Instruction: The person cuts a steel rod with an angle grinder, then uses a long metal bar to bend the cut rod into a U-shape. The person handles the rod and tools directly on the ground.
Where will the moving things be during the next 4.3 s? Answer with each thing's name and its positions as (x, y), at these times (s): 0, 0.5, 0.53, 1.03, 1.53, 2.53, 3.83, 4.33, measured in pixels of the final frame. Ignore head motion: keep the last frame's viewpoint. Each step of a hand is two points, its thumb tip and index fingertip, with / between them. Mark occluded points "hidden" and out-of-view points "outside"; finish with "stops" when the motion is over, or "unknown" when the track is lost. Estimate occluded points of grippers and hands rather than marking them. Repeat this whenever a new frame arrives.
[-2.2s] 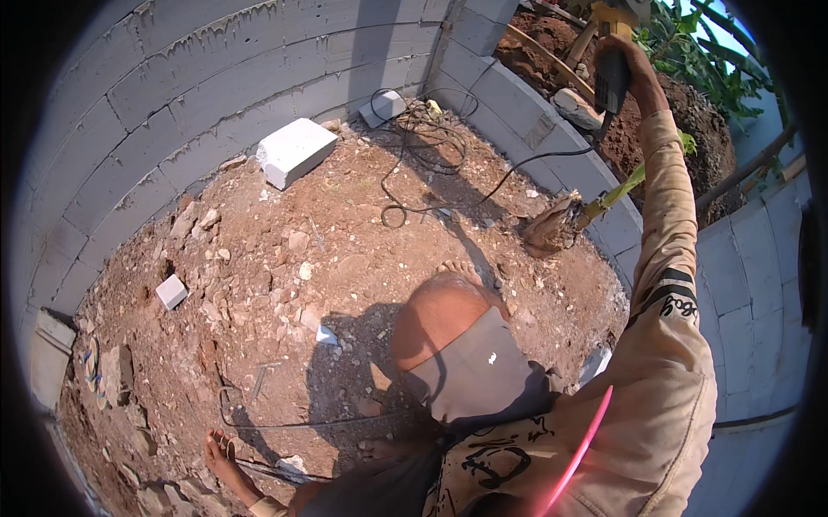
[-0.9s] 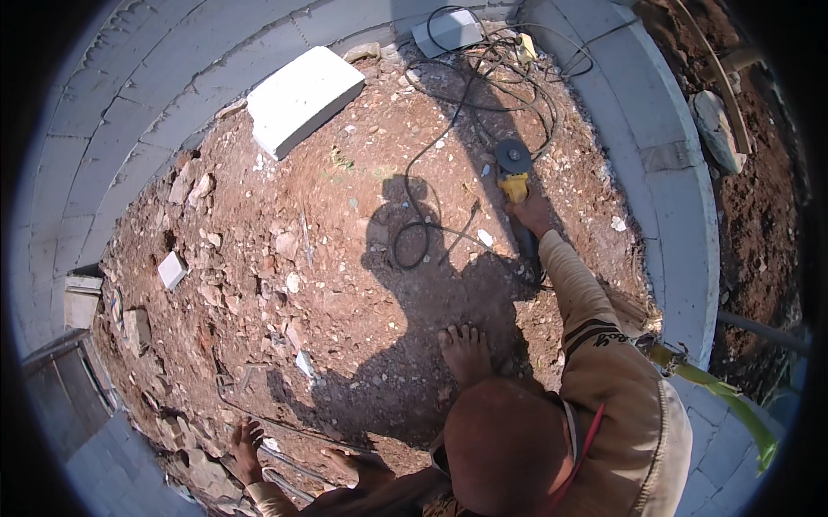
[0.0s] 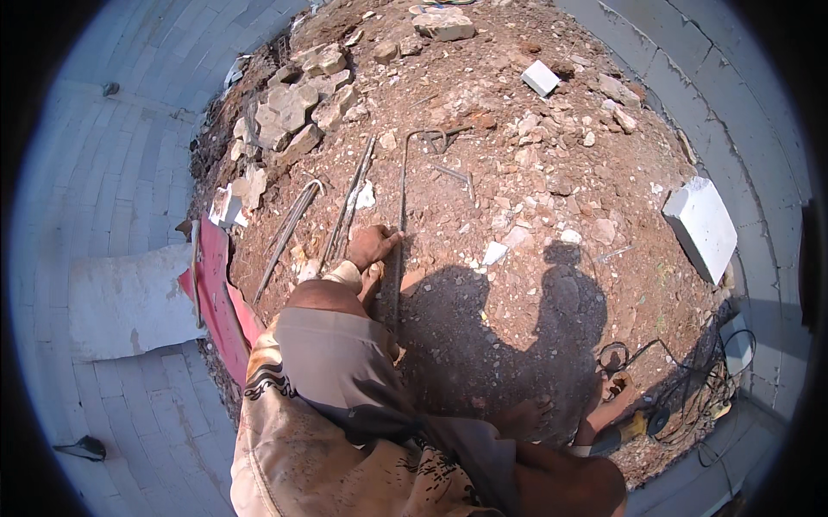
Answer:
hooked steel rod: (402, 213) (398, 169) (390, 165) (284, 233) (295, 230) (294, 242) stops
long rusty bending bar: hidden (262, 358) (262, 358) (262, 358) (262, 358) (262, 358) (300, 370) (261, 398)
long rusty bending bar: hidden hidden hidden hidden hidden (215, 332) (241, 355) (255, 297)
left hand: (399, 236)/(384, 236) (390, 193)/(385, 192) (380, 187)/(376, 186) (276, 243)/(273, 237) (284, 241)/(282, 240) (285, 356)/(293, 356) (229, 367)/(236, 367) (150, 353)/(161, 350)
right hand: (609, 379)/(624, 374) (604, 328)/(617, 317) (605, 325)/(619, 313) (658, 281)/(667, 250) (538, 159)/(533, 141) (484, 125)/(480, 123) (220, 332)/(237, 332) (196, 293)/(207, 298)

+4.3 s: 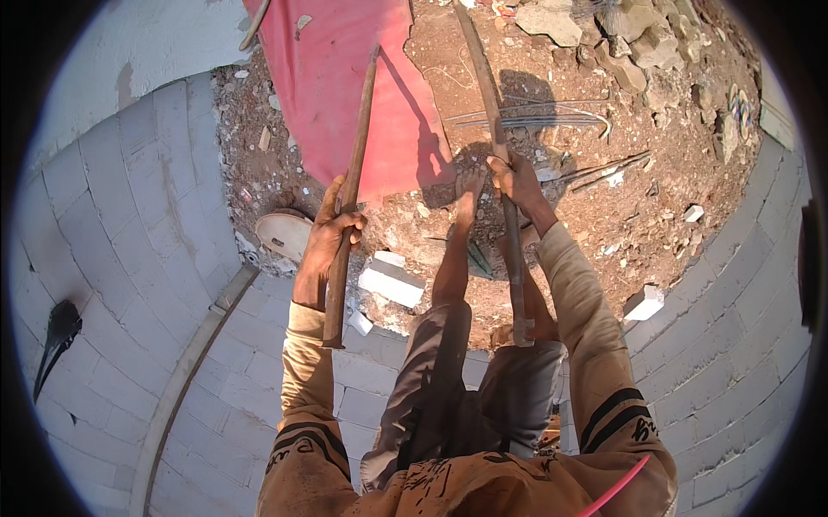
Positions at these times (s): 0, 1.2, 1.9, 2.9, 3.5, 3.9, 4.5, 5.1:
long rusty bending bar: (352, 187) (333, 26) outside outside outside outside outside (595, 8)
long rusty bending bar: (502, 162) (559, 232) (578, 234) stops
rusty cut steel rod: hidden hidden hidden hidden (603, 228) (584, 214) (588, 217) (579, 215)
dark cut steel rod: (598, 168) (598, 168) (612, 160) (590, 226) (596, 229) stops
shiny cut steel rod: (611, 173) (611, 173) (607, 160) (589, 225) (595, 232) stops
left hand: (355, 212)/(358, 193) (748, 217)/(700, 147) (670, 121)/(669, 112) (651, 142)/(633, 130) (667, 185)/(682, 160) (663, 202)/(669, 189) (666, 241)/(670, 228) (690, 221)/(696, 213)
right hand: (492, 161)/(495, 168) (546, 265)/(551, 269) (610, 150)/(614, 156) (580, 225)/(584, 222) (565, 215)/(567, 215) (563, 197)/(562, 197) (567, 194)/(565, 195) (553, 201)/(554, 204)

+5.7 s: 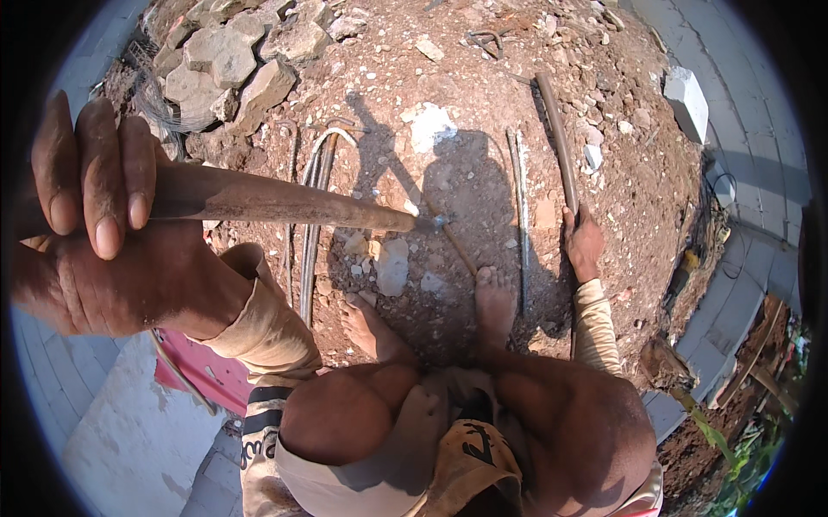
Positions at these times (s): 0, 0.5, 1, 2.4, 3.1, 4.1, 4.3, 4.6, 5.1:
long rusty bending bar: (213, 194) (273, 130) (280, 64) (229, 183) (259, 156) (232, 124) (222, 124) (210, 117) (198, 113)
long rusty bending bar: (571, 200) (622, 149) outside (543, 171) (543, 171) (518, 97) (461, 46) (370, 21) (348, 27)
right hand: (567, 209)/(578, 212) (627, 156)/(611, 159) unknown

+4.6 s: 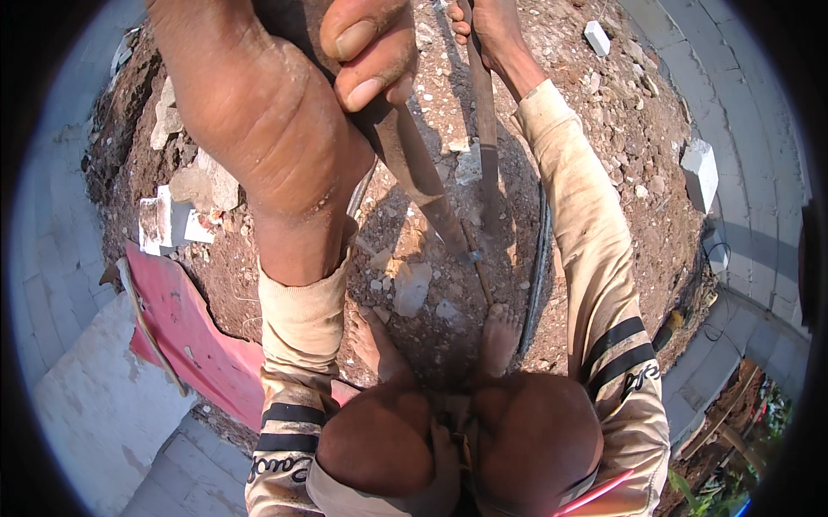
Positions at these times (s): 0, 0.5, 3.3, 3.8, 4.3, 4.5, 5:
long rusty bending bar: (386, 123) (364, 108) (397, 119) (377, 104) (482, 90) (489, 90) outside
long rusty bending bar: (479, 58) (439, 50) hidden (507, 46) (494, 61) (526, 40) hidden

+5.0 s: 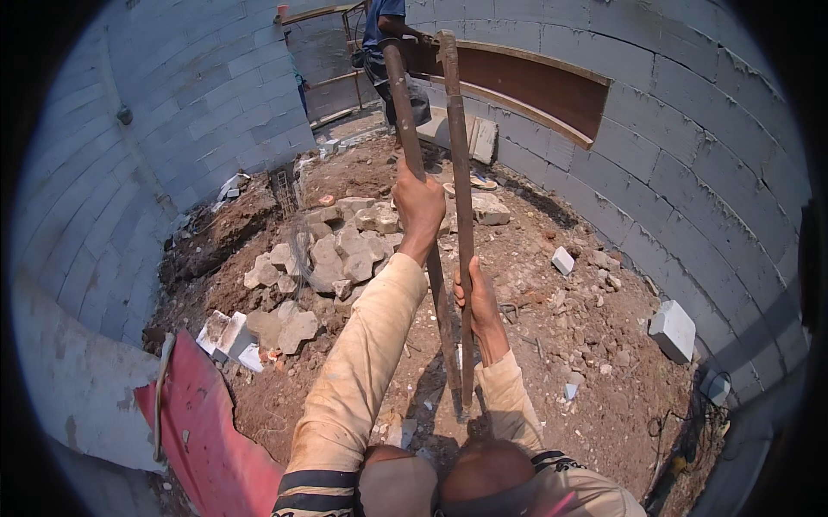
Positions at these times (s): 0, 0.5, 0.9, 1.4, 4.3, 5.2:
long rusty bending bar: (426, 226) (453, 232) (452, 283) (458, 305) (209, 380) (234, 379)
long rusty bending bar: (463, 220) (497, 228) (470, 285) (503, 353) (525, 435) (525, 435)
rusty cut steel rod: hidden hidden hidden hidden (450, 434) (403, 379)
left hand: (425, 174)/(414, 162) (469, 158)/(453, 158) (464, 151)/(450, 158) (468, 159)/(457, 153) (105, 348)/(126, 346) (108, 335)/(119, 335)
right hand: (478, 256)/(460, 280) (495, 263)/(467, 280) (506, 121)/(491, 149) (630, 209)/(588, 233) (446, 435)/(454, 433) (427, 414)/(432, 410)

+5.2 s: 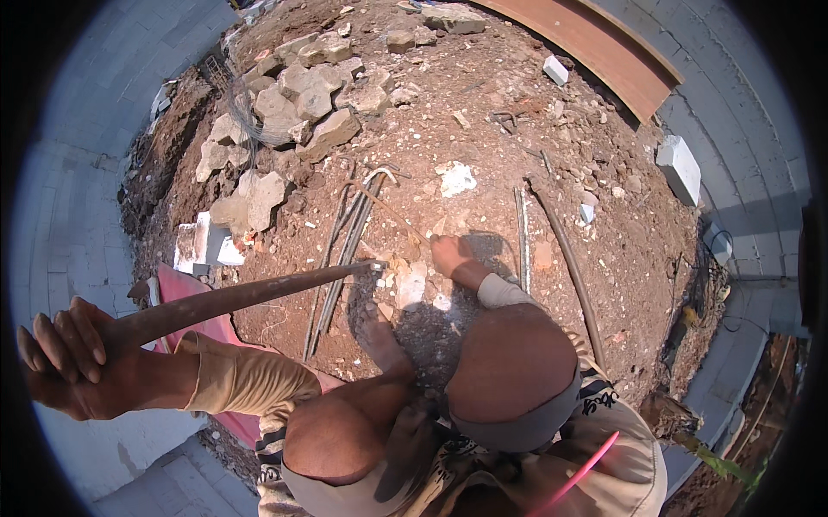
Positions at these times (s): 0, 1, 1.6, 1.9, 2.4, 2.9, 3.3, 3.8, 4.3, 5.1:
long rusty bending bar: (188, 311) (148, 306) (238, 207) (249, 200) (267, 175) (266, 189) (314, 123) (312, 121) (338, 120) (349, 117)
rusty cut steel rod: (399, 217) (388, 237) stops
dark cut steel rod: (520, 239) (524, 241) (490, 265) (487, 272) (473, 266) (472, 264) (472, 267) (475, 268) (471, 269) (470, 276)
right hand: (434, 253)/(438, 246) (518, 250)/(525, 244) (495, 282)/(494, 271) (492, 284)/(489, 272) (481, 273)/(479, 274) (478, 269)/(478, 268) (479, 268)/(482, 263) (473, 273)/(479, 274) (472, 275)/(471, 266) (541, 249)/(552, 246)

